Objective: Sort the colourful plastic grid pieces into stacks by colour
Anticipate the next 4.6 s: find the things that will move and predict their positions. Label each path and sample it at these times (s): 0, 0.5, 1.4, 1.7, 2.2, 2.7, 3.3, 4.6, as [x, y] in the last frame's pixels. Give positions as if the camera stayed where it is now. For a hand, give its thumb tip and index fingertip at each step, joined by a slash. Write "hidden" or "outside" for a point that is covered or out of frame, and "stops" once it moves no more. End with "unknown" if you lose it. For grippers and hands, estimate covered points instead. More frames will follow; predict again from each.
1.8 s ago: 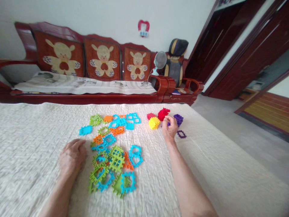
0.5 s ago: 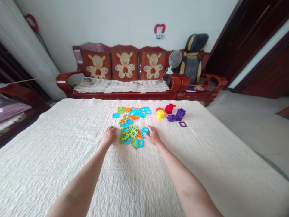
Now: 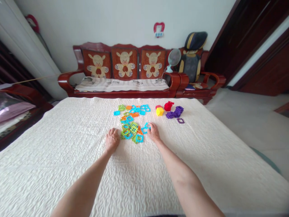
blue square frame piece: [147, 126] [150, 126] [151, 125] [151, 125] [153, 123] [163, 121] stops
blue square frame piece: [144, 130] [144, 130] [144, 130] [144, 130] [144, 130] [144, 130] [144, 130] [150, 128]
left hand: [117, 134]/[119, 131] [117, 134]/[119, 132] [117, 134]/[119, 132] [117, 135]/[119, 131] [117, 134]/[119, 132] [117, 134]/[119, 132] [114, 128]/[115, 126] [114, 126]/[114, 126]
right hand: [148, 129]/[147, 124] [147, 127]/[152, 123] [149, 127]/[153, 122] [150, 127]/[153, 123] [153, 125]/[156, 122] [162, 124]/[166, 120] [162, 124]/[166, 120] [153, 126]/[151, 130]

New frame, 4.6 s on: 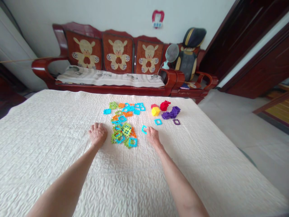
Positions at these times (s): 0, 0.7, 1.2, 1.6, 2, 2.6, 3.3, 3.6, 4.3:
blue square frame piece: [158, 122] [158, 122] [158, 122] [158, 122] [158, 122] [158, 123] [169, 123] [169, 124] hidden
blue square frame piece: [145, 130] [149, 131] [150, 129] [156, 125] [158, 122] [158, 122] [169, 123] stops
right hand: [147, 128]/[145, 132] [151, 135]/[147, 128] [149, 132]/[151, 126] [154, 127]/[158, 123] [157, 123]/[160, 120] [156, 124]/[160, 121] [167, 125]/[170, 122] [167, 125]/[171, 122] [133, 147]/[131, 138]

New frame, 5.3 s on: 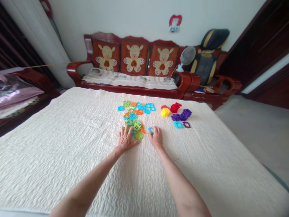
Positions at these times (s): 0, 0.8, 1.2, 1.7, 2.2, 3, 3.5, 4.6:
blue square frame piece: [151, 130] [151, 130] [153, 129] [154, 129] [178, 123] stops
blue square frame piece: [132, 133] [133, 125] [134, 122] stops
green square lattice piece: [137, 125] [141, 116] stops
green square piece: [139, 136] [143, 122] stops
orange triangle piece: [143, 130] [149, 120] stops
left hand: [139, 141]/[133, 127] [137, 128]/[130, 119] [137, 123]/[133, 117] [124, 120]/[124, 118] [125, 121]/[126, 120] [126, 121]/[126, 121] [125, 121]/[126, 121] [121, 123]/[122, 122]
right hand: [150, 132]/[151, 128] [150, 132]/[151, 128] [155, 133]/[152, 125] [152, 131]/[156, 126] [176, 126]/[181, 123] [177, 126]/[181, 123] [176, 126]/[181, 123] [141, 128]/[138, 125]

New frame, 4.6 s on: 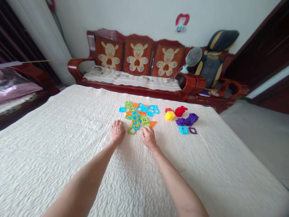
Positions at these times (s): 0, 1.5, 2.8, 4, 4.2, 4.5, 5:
blue square frame piece: [136, 126] [150, 133] [184, 129] stops
green square lattice piece: [144, 121] [144, 121] [144, 121] [144, 121] [144, 121] [142, 119] [144, 131]
right hand: [144, 132]/[140, 129] [155, 131]/[150, 127] [183, 131]/[187, 128] [185, 131]/[189, 128] [168, 129]/[169, 124] [139, 121]/[142, 115] [131, 128]/[132, 122]

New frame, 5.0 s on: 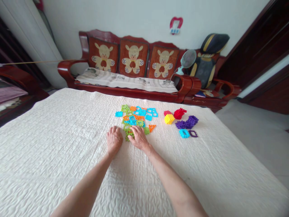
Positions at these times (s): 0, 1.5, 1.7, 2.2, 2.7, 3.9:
blue square frame piece: [133, 120] [145, 123] [149, 122] [157, 134] [158, 139] [185, 132]
right hand: [129, 135]/[129, 128] [146, 128]/[141, 118] [150, 127]/[148, 118] [161, 131]/[157, 131] [157, 136]/[161, 132] [185, 134]/[188, 132]

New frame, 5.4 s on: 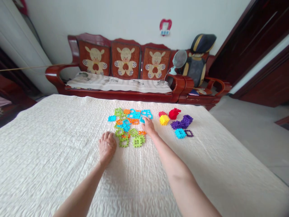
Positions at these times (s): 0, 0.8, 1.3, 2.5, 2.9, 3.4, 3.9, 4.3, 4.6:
solid blue square piece: [143, 121] [156, 138] [153, 140] [146, 127] stops
blue square frame piece: [149, 116] [149, 116] [149, 116] [152, 125] [154, 142] [154, 142] [178, 133] stops
right hand: [143, 124]/[141, 120] [160, 138]/[158, 138] [156, 136]/[153, 136] [156, 124]/[152, 121] [159, 137]/[154, 133] [152, 146]/[157, 140] [177, 138]/[181, 132] [182, 136]/[187, 131] [181, 135]/[185, 130]

